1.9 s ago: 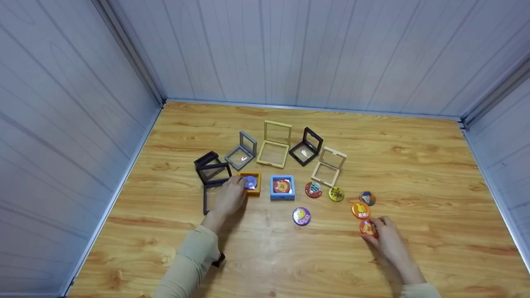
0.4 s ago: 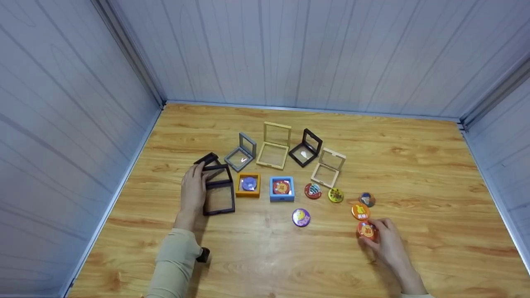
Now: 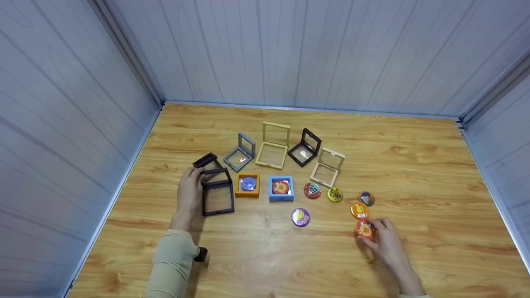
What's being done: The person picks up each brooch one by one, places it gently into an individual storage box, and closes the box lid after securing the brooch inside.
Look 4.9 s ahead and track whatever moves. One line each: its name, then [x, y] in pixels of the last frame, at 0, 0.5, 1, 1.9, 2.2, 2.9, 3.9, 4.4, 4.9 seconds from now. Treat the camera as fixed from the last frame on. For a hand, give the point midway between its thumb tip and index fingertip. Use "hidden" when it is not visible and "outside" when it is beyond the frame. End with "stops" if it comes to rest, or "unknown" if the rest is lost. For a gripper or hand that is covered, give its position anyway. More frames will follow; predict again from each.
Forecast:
red round brooch with yellow figure: [364, 229] [362, 230] [360, 230] [353, 230] [349, 230] [339, 230] [327, 229] [319, 229] [306, 230]
large black display box: [217, 195] [218, 198] [221, 204] [233, 216] [238, 219] [251, 224] [268, 230] [274, 233] [275, 233]
left hand: [202, 169] [200, 174] [201, 183] [211, 199] [216, 202] [230, 208] [248, 213] [253, 216] [255, 216]
right hand: [360, 226] [359, 227] [356, 227] [349, 228] [345, 228] [334, 228] [323, 228] [313, 228] [301, 228]

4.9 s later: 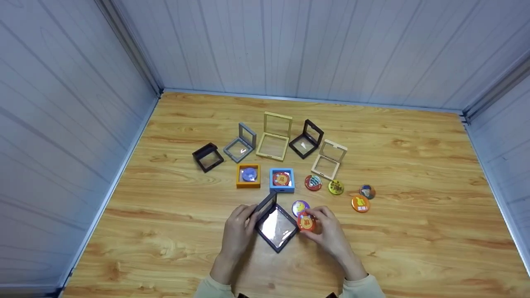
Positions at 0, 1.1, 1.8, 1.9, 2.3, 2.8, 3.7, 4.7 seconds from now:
red round brooch with yellow figure: [306, 222] [285, 222] [278, 225] stops
right hand: [301, 220] [280, 219] [271, 222] [271, 222] [271, 223] [271, 224] [279, 221] [293, 226]

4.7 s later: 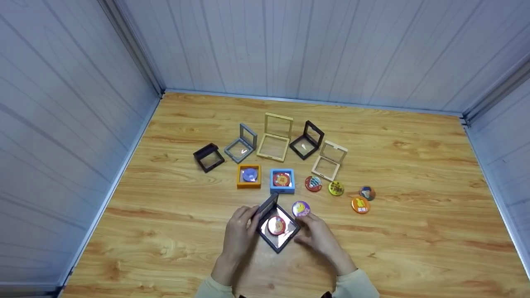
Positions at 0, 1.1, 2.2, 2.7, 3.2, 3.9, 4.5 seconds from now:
red round brooch with yellow figure: [277, 225] [277, 225] [277, 225] [277, 225] [277, 225] [273, 224] [258, 220]
large black display box: [276, 225] [277, 226] [277, 225] [277, 225] [277, 225] [274, 224] [259, 220]
left hand: [256, 209] [268, 220] [281, 242] [281, 246] [281, 246] [274, 242] [254, 236]
right hand: [293, 226] [292, 227] [293, 227] [293, 227] [292, 227] [306, 226] [333, 221]

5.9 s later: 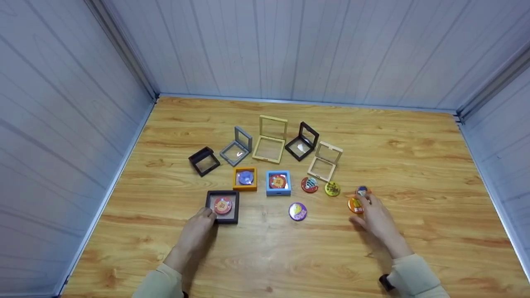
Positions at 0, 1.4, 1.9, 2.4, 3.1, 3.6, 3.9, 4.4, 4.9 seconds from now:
red round brooch with yellow figure: [222, 206] [213, 188] [215, 184] [216, 180] stops
large black display box: [222, 207] [213, 188] [215, 185] [216, 180] stops
orange round brooch: [357, 204] [354, 207] [354, 209] [354, 211] [351, 213] [349, 215] [349, 216] stops
left hand: [208, 217] [198, 197] [200, 193] [201, 187] [201, 171] [194, 153] stops
right hand: [350, 204] [348, 203] [349, 206] [348, 208] [345, 212] [343, 214] stops

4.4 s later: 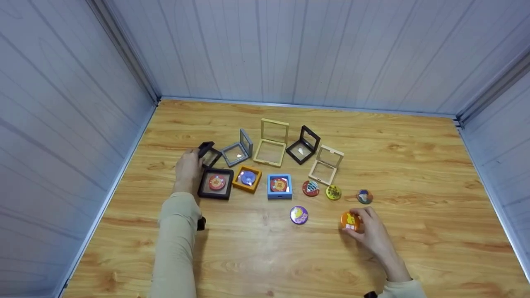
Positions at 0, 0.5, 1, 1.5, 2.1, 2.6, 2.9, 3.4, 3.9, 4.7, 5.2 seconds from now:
orange round brooch: [351, 221] [352, 223] [351, 224] [350, 225] [350, 226] [348, 227] [346, 227] [343, 228] [335, 229] [321, 230] [309, 232]
small black display box: [208, 155] [206, 155] [197, 153] [192, 149] [207, 155] [219, 172] [230, 186] [249, 207] [262, 219] [272, 228] [276, 229]
left hand: [199, 154] [197, 156] [186, 156] [184, 151] [197, 158] [209, 174] [218, 189] [236, 208] [249, 220] [261, 229] [265, 230]
right hand: [345, 219] [346, 221] [345, 222] [344, 223] [344, 224] [342, 225] [340, 225] [337, 225] [330, 226] [315, 227] [303, 230]

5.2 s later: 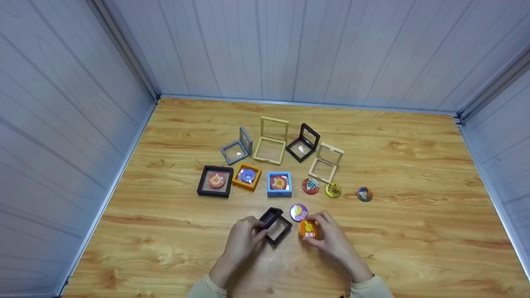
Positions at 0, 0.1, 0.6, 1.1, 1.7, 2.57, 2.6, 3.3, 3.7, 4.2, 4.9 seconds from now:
orange round brooch: [308, 229] [305, 229] [296, 229] [293, 230] [286, 230] [284, 229] [284, 229] [281, 228] [279, 227] stops
right hand: [303, 227] [300, 227] [292, 228] [288, 228] [281, 228] [278, 227] [278, 227] [275, 227] [272, 226] stops

